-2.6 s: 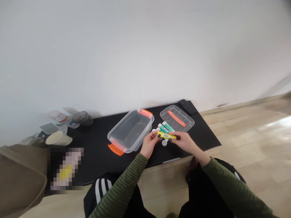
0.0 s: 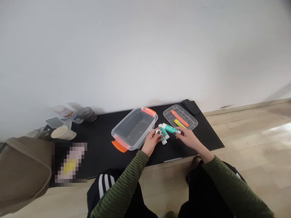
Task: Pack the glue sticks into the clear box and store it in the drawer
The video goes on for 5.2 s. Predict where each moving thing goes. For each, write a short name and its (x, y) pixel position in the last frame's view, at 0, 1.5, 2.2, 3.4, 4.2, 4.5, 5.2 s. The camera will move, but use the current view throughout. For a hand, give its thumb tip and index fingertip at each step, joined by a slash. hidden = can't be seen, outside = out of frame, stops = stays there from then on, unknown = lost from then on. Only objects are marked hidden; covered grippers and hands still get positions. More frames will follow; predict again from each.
green glue stick: (171, 129) (172, 138) (185, 118) (180, 124) stops
green glue stick: (164, 131) (164, 131) (164, 131) (163, 131) (167, 130) (167, 135) (170, 135)
white glue cap: (159, 133) (163, 136) (180, 115) (175, 119) stops
white glue cap: hidden hidden (156, 136) hidden (156, 130) (157, 130) (160, 132)
left hand: (160, 132)/(161, 128) (165, 139)/(164, 133) (155, 138)/(158, 130) (156, 140)/(159, 138) (156, 130)/(158, 130) (157, 131)/(157, 129) (160, 133)/(159, 130)
right hand: (176, 134)/(173, 130) (176, 141)/(172, 138) (187, 122)/(187, 121) (165, 133)/(166, 130) (171, 135)/(170, 131) (172, 140)/(169, 135) (173, 139)/(169, 132)

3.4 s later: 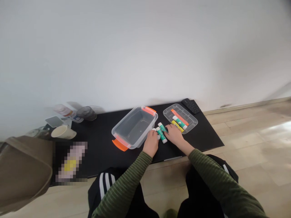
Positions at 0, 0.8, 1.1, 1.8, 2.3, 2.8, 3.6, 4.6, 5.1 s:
green glue stick: (163, 130) (169, 129) (168, 134) (170, 134) (169, 136) (183, 118) (183, 120) stops
green glue stick: (161, 135) (161, 135) (161, 135) (161, 135) (161, 135) (161, 135) (161, 135) (160, 134) (166, 131)
white glue cap: hidden (156, 129) (157, 129) (160, 131) (161, 132) (177, 115) stops
white glue cap: (154, 130) hidden hidden hidden hidden hidden hidden hidden (159, 132)
left hand: (157, 139)/(159, 137) (156, 129)/(158, 129) (157, 129)/(158, 128) (160, 132)/(160, 128) (161, 133)/(161, 129) (157, 134)/(158, 128) (155, 139)/(157, 132) (154, 138)/(157, 133) (159, 132)/(158, 130)
right hand: (165, 132)/(166, 129) (171, 134)/(170, 130) (172, 139)/(169, 134) (173, 138)/(169, 131) (172, 140)/(169, 135) (185, 122)/(184, 119) (186, 122)/(185, 120) (160, 137)/(162, 133) (166, 133)/(167, 132)

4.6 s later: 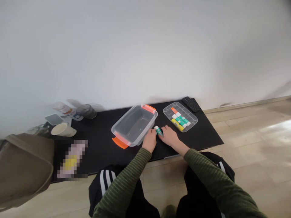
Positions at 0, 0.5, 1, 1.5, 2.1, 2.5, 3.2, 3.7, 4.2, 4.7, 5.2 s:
green glue stick: (160, 132) (166, 129) (167, 134) (168, 133) (169, 134) (169, 136) (173, 126) (156, 129) (151, 136) (148, 141) (148, 141)
white glue cap: hidden (159, 131) (160, 129) (161, 129) (162, 131) (162, 132) (170, 118) (151, 123) (147, 130) (143, 136) (143, 136)
clear box with orange latches: (135, 125) (135, 125) (135, 125) (135, 125) (135, 125) (135, 125) (137, 125) (154, 132) (158, 132) (155, 131) (155, 129)
left hand: (154, 136)/(157, 131) (159, 130)/(158, 128) (158, 127)/(159, 127) (158, 127)/(160, 126) (161, 130)/(162, 127) (162, 131)/(163, 127) (121, 126)/(118, 122) (140, 129)/(139, 126) (143, 128)/(143, 125) (142, 127)/(141, 125) (140, 126)/(140, 123)
right hand: (160, 135)/(162, 131) (166, 132)/(167, 130) (168, 139)/(167, 134) (170, 138)/(167, 131) (170, 138)/(167, 132) (169, 139)/(166, 135) (175, 127)/(173, 127) (159, 136)/(158, 130) unknown

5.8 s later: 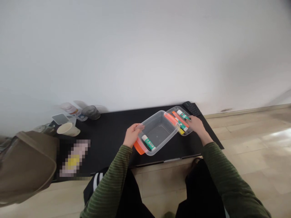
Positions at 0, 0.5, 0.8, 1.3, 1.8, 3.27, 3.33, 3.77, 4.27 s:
green glue stick: (181, 125) (181, 125) (181, 125) (181, 125) (181, 125) (157, 124) (156, 129) (158, 135) (156, 137)
green glue stick: (184, 116) (153, 131) (151, 135) (152, 140) stops
white glue cap: hidden hidden hidden hidden hidden (152, 120) (151, 125) (154, 132) (152, 132)
white glue cap: (179, 112) (148, 128) (147, 134) stops
right hand: (186, 120)/(187, 120) (157, 133)/(160, 132) (155, 137)/(156, 135) (154, 140)/(153, 139) (184, 111)/(183, 110) (160, 127)/(160, 126) (159, 131)/(160, 130) (159, 136)/(158, 133) (159, 137)/(157, 136)

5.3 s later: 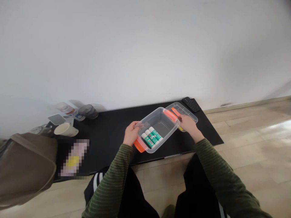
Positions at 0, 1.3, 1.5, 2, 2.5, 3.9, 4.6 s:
yellow glue stick: (180, 128) (156, 125) (158, 132) (160, 135) stops
clear lid with orange handle: (181, 116) (181, 116) (181, 116) (181, 116) (181, 116) (162, 127) (160, 130)
right hand: (177, 121)/(178, 119) (160, 127)/(160, 126) (162, 131)/(160, 129) (162, 116)/(160, 116) (183, 129)/(183, 130) (176, 108)/(175, 112) (170, 112)/(171, 115)

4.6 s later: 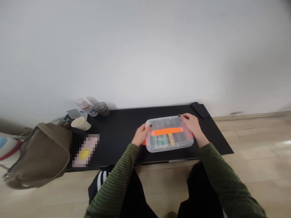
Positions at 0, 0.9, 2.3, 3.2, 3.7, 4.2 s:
cabinet drawer: (178, 160) (178, 160) (178, 160) (178, 160) (179, 160) (183, 184)
left hand: (151, 126)/(152, 126) (152, 136)/(152, 130) (151, 135)/(148, 127) (152, 134)/(149, 127) (152, 134)/(149, 127) (153, 136)/(153, 133)
right hand: (180, 115)/(180, 118) (182, 129)/(181, 128) (184, 128)/(186, 120) (176, 160)/(179, 160) (177, 163)/(181, 165) (179, 192)/(182, 190)

